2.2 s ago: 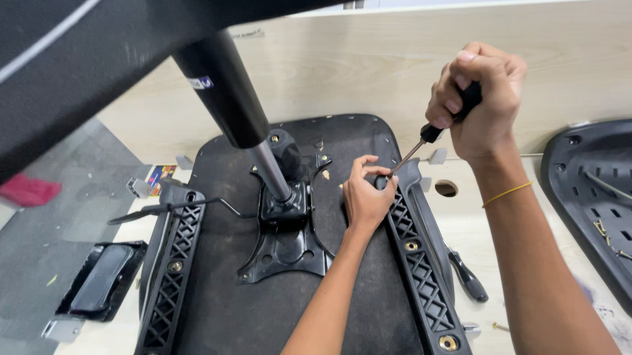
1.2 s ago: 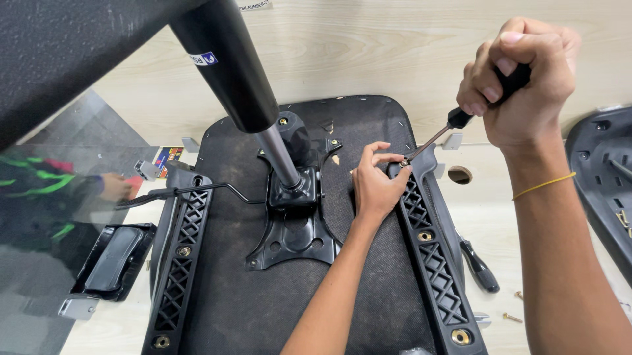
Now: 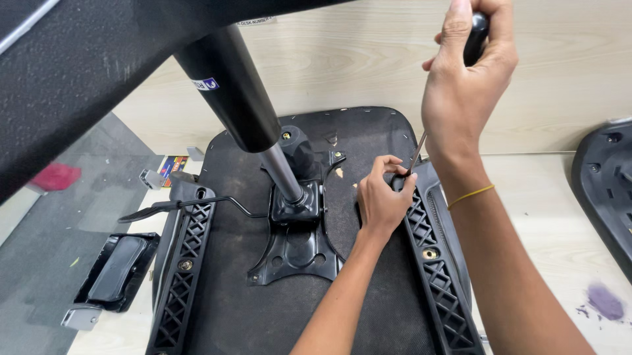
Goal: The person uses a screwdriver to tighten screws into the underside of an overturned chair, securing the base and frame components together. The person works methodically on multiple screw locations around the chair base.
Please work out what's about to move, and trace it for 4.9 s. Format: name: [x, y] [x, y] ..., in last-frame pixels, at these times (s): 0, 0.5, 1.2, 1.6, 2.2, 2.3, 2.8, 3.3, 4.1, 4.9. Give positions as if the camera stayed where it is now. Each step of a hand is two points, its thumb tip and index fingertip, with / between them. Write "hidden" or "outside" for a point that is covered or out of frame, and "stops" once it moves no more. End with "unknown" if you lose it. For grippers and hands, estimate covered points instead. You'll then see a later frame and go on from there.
black-handled screwdriver: [452, 89] [446, 91] [440, 97] [445, 83] [461, 111] [471, 122] [483, 133] [470, 126] [470, 128] [489, 152]
left hand: [412, 176]/[396, 162] [415, 177]/[402, 171] [414, 178]/[401, 173] [414, 176]/[401, 173] [415, 180]/[402, 175] [415, 182]/[402, 176] [417, 181]/[405, 176] stops
right hand: outside/[447, 19] [451, 5]/[435, 40] [452, 3]/[442, 37] [446, 7]/[436, 40] [478, 14]/[478, 61] [508, 29]/[497, 78] [541, 43]/[510, 93] [476, 55]/[458, 111] [455, 79]/[443, 139] [484, 101]/[458, 154]

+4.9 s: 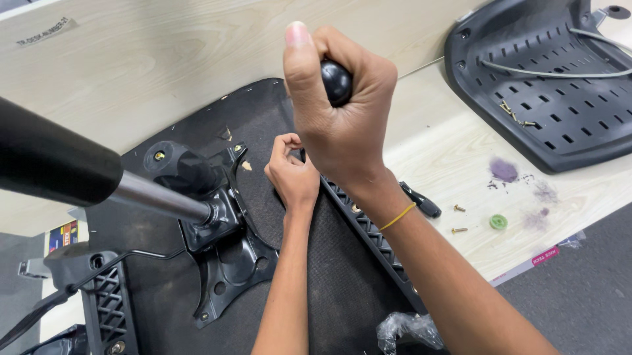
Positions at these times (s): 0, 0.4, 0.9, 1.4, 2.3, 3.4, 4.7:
black-handled screwdriver: [331, 91] [325, 81] [314, 83] [323, 79] [355, 81] [379, 84] [389, 85]
left hand: [314, 142]/[303, 141] [317, 144]/[304, 140] [316, 143]/[303, 139] [317, 147]/[302, 140] [316, 146]/[303, 149] [320, 143]/[310, 154] [319, 144]/[310, 155]
right hand: [295, 38]/[307, 105] [292, 25]/[303, 97] [273, 33]/[294, 102] [288, 29]/[304, 98] [321, 24]/[324, 91] [356, 30]/[350, 98] [360, 31]/[355, 99]

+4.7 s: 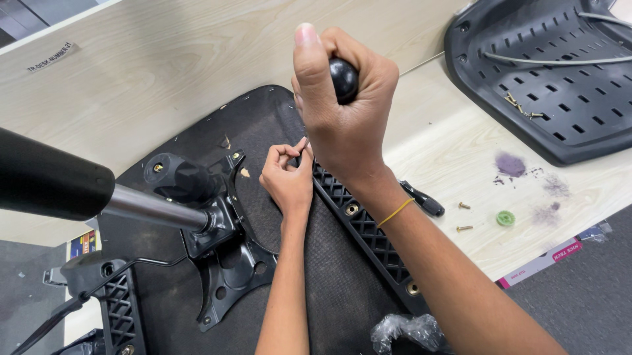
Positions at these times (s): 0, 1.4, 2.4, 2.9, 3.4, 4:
black-handled screwdriver: [337, 88] [343, 88] [343, 89] [343, 87] [341, 88] [377, 108]
right hand: [299, 39]/[309, 103] [309, 41]/[316, 99] [309, 41]/[317, 105] [308, 42]/[316, 105] [307, 40]/[315, 104] [386, 36]/[368, 108]

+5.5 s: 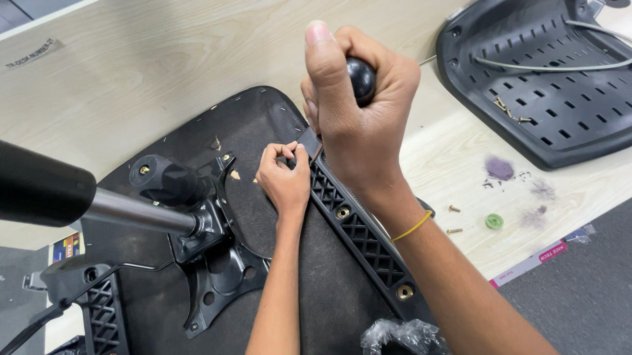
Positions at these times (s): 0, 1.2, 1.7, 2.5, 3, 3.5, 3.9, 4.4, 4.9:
black-handled screwdriver: [351, 94] [347, 108] [378, 150] [388, 181] [385, 186] [382, 185] [384, 185] [389, 180] [393, 201]
right hand: [317, 33]/[321, 100] [315, 52]/[322, 120] [373, 93]/[368, 153] [403, 133]/[391, 184] [417, 141]/[392, 188] [418, 144]/[395, 189] [418, 140]/[393, 189] [420, 132]/[400, 185] [401, 160]/[385, 206]

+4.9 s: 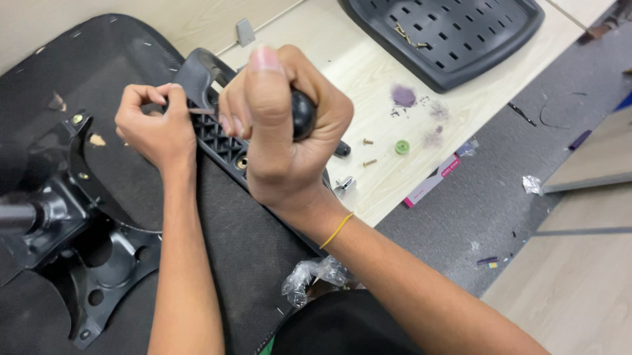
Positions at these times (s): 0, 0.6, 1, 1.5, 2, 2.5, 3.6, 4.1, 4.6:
black-handled screwdriver: [262, 113] [233, 162] [229, 162] [250, 117] [267, 188] [275, 189] [273, 181] stops
right hand: [255, 50]/[257, 125] [240, 123]/[235, 177] [244, 119]/[238, 174] [294, 15]/[282, 85] [264, 131]/[267, 194] [275, 127]/[273, 190] [277, 129]/[273, 192] [279, 130]/[274, 193] [283, 127]/[277, 189]

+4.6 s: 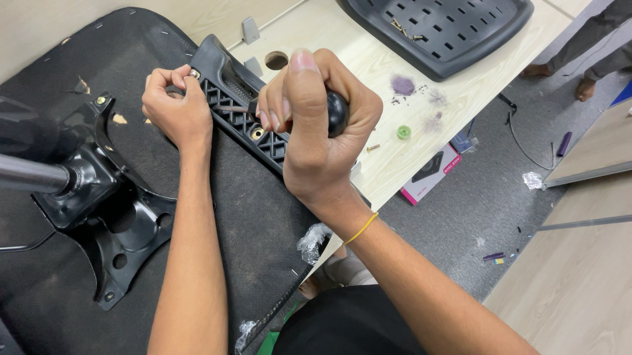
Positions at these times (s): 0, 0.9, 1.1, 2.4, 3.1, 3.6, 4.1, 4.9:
black-handled screwdriver: [291, 111] [297, 100] [294, 89] outside outside outside outside outside
small brass screw: [195, 74] [194, 71] [192, 68] [174, 66] [178, 64] hidden hidden hidden
left hand: [186, 78]/[185, 90] [185, 75]/[189, 79] [183, 74]/[187, 77] [184, 64]/[165, 69] [184, 60]/[171, 73] [190, 56]/[175, 52] [204, 57]/[182, 59] [202, 53]/[182, 52]
right hand: [303, 58]/[296, 125] [304, 39]/[295, 113] [296, 29]/[292, 104] outside outside outside outside outside

